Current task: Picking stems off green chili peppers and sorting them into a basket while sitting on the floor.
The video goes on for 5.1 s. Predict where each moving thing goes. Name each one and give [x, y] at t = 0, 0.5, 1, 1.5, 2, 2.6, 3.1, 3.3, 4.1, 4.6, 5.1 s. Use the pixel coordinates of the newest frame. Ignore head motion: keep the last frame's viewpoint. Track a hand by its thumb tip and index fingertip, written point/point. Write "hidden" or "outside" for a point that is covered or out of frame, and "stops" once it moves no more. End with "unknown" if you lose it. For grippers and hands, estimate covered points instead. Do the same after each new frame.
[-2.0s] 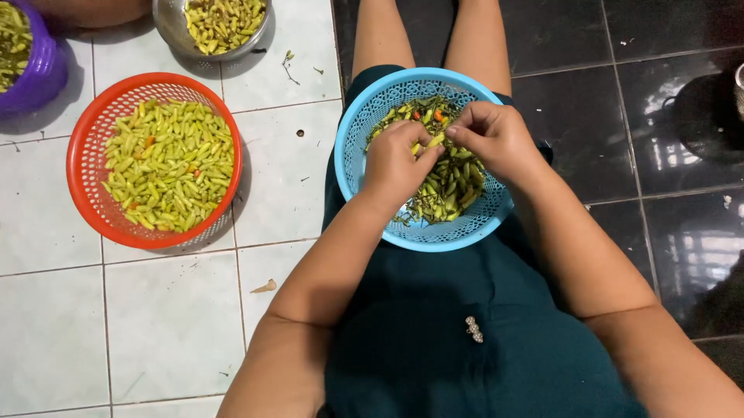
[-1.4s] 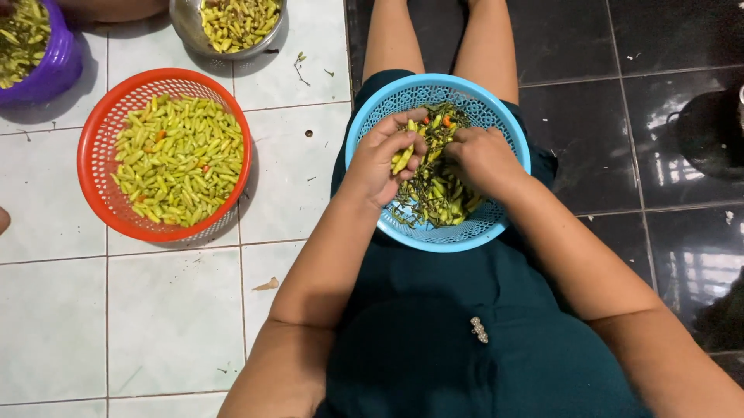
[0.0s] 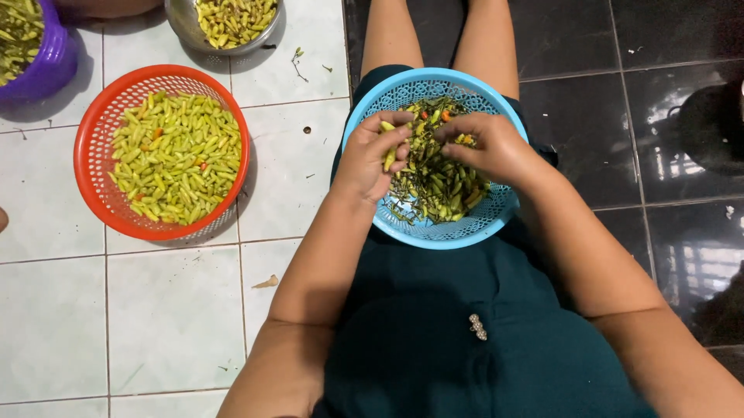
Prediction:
handful of green chili peppers: [389, 146] [384, 143] [415, 150] [409, 142] [371, 142] [381, 145] [403, 144] [414, 149] [395, 160] [400, 156] [394, 147]
left hand: [407, 132]/[409, 118] [391, 118]/[394, 113] [436, 153]/[433, 151] [428, 145]/[425, 143] [369, 117]/[371, 119] [392, 123]/[392, 119] [433, 139]/[425, 128] [433, 147]/[432, 139] [410, 135]/[411, 134] [419, 146]/[422, 143] [420, 148]/[417, 144]
right hand: [442, 149]/[439, 137] [451, 164]/[447, 158] [449, 153]/[452, 145] [450, 139]/[452, 126] [413, 176]/[417, 171] [443, 117]/[450, 117] [429, 135]/[440, 119] [437, 131]/[442, 134] [463, 170]/[460, 175] [446, 160]/[452, 154] [437, 150]/[442, 152]

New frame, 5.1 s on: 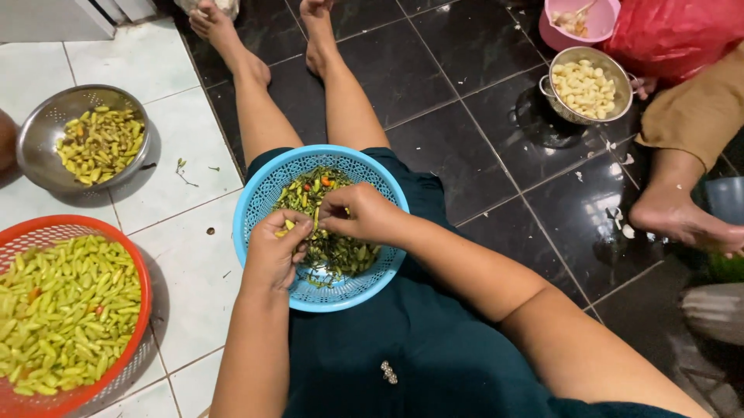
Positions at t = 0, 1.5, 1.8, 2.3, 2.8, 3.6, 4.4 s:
handful of green chili peppers: [287, 229] [282, 235] [289, 239] [305, 244] [312, 234] [306, 221] [292, 236]
left hand: [311, 222]/[307, 219] [278, 214]/[278, 213] [288, 214]/[290, 210] [307, 216]/[310, 209] [316, 206]/[321, 205] [326, 205]/[324, 207] [293, 209]/[293, 211]
right hand: [322, 222]/[326, 222] [373, 235]/[373, 238] [373, 234]/[370, 234] [364, 225]/[356, 218] [335, 198]/[322, 188] [339, 185]/[342, 194] [394, 200]/[391, 172]

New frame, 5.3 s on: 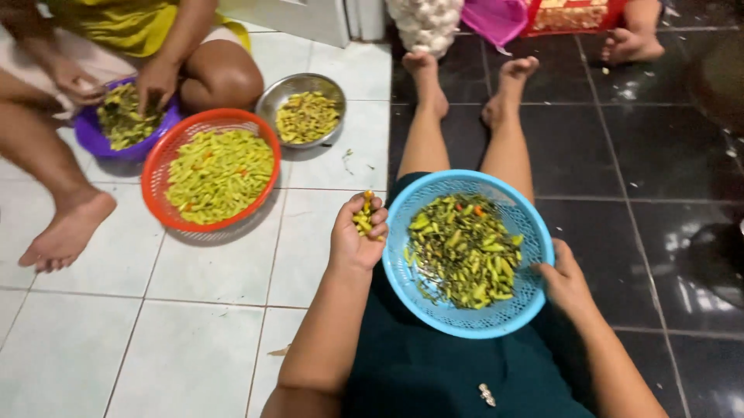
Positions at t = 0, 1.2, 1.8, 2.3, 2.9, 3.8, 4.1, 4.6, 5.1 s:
handful of green chili peppers: hidden hidden hidden hidden [471, 237] [408, 189] [409, 196] [403, 202] [399, 199]
left hand: [364, 199]/[368, 197] [206, 141]/[208, 144] [458, 201]/[462, 206] [436, 190]/[451, 198] [475, 243]/[475, 238] [408, 195]/[404, 192] [408, 200]/[405, 194] [401, 204]/[406, 195] [393, 195]/[409, 194]
right hand: [536, 265]/[541, 247] [536, 268]/[542, 248] [529, 260]/[539, 222] [487, 266]/[487, 252] [477, 247]/[484, 236] [461, 242]/[455, 242] [423, 227]/[426, 226] [426, 239]/[425, 232] [412, 243]/[416, 240]

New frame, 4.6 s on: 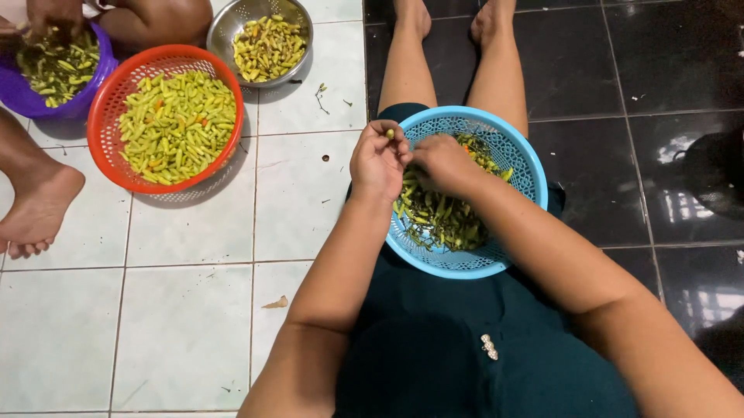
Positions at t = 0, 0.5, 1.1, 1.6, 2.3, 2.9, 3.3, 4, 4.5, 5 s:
handful of green chili peppers: [389, 135] [385, 132] [382, 132] [392, 138] [406, 147] [400, 153] [408, 145] [410, 138] [396, 147] [408, 142]
left hand: [387, 138]/[392, 127] [378, 128]/[395, 125] [373, 126]/[390, 125] [395, 125]/[404, 127] [429, 139]/[428, 143] [399, 125]/[409, 132] [437, 140]/[430, 138] [422, 136]/[415, 136] [401, 130]/[403, 112] [425, 135]/[425, 140]
right hand: [418, 174]/[416, 166] [402, 180]/[407, 177] [413, 179]/[414, 175] [436, 136]/[434, 131] [432, 126]/[442, 134] [417, 169]/[420, 178] [436, 128]/[439, 127] [443, 127]/[448, 125] [420, 166]/[421, 158] [433, 134]/[434, 112]

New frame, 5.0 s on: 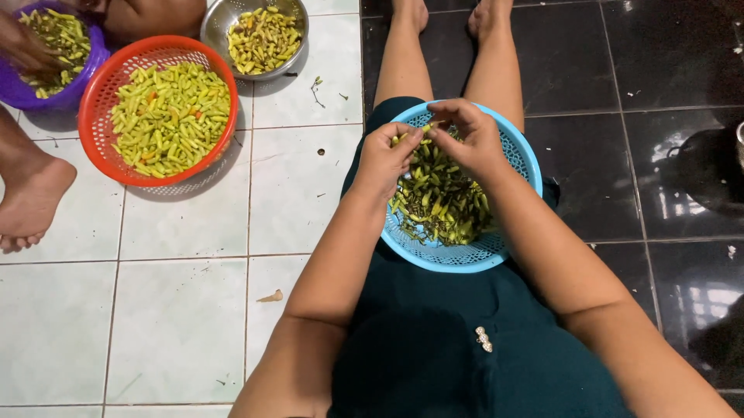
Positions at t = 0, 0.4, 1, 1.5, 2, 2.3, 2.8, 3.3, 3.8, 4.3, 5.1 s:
handful of green chili peppers: [403, 138] [404, 141] [395, 137] [390, 139] [402, 141] [401, 142] [397, 141] [404, 153] [405, 141] [400, 138] [406, 141]
left hand: [420, 132]/[421, 136] [424, 136]/[418, 136] [404, 134]/[396, 132] [397, 138]/[387, 127] [430, 143]/[423, 138] [428, 138]/[425, 140] [421, 138]/[419, 142] [411, 125]/[413, 131] [423, 129]/[428, 131] stops
right hand: [427, 131]/[429, 108] [434, 123]/[440, 131] [421, 180]/[423, 179] [430, 140]/[424, 109] [430, 128]/[435, 122] [431, 128]/[439, 126] [439, 131]/[443, 136] [423, 177]/[422, 174] [428, 137]/[431, 122] [427, 125]/[436, 129] [441, 126]/[443, 124]

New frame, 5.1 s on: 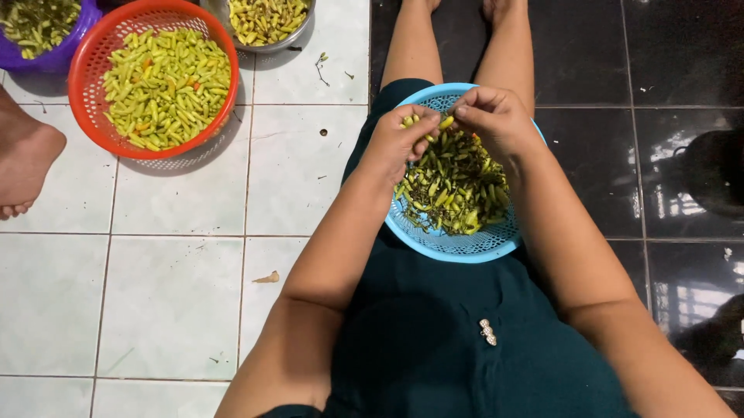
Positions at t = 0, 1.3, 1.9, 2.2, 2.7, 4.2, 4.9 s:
left hand: [435, 117]/[435, 116] [394, 101]/[408, 116] [406, 110]/[415, 112] [421, 104]/[431, 109] [425, 104]/[426, 107] [430, 104]/[428, 112] [437, 113]/[436, 121]
right hand: [454, 110]/[455, 109] [401, 171]/[405, 174] [446, 128]/[445, 114] [438, 115]/[442, 96] [425, 166]/[427, 157] [434, 180]/[432, 175] [465, 112]/[473, 115]

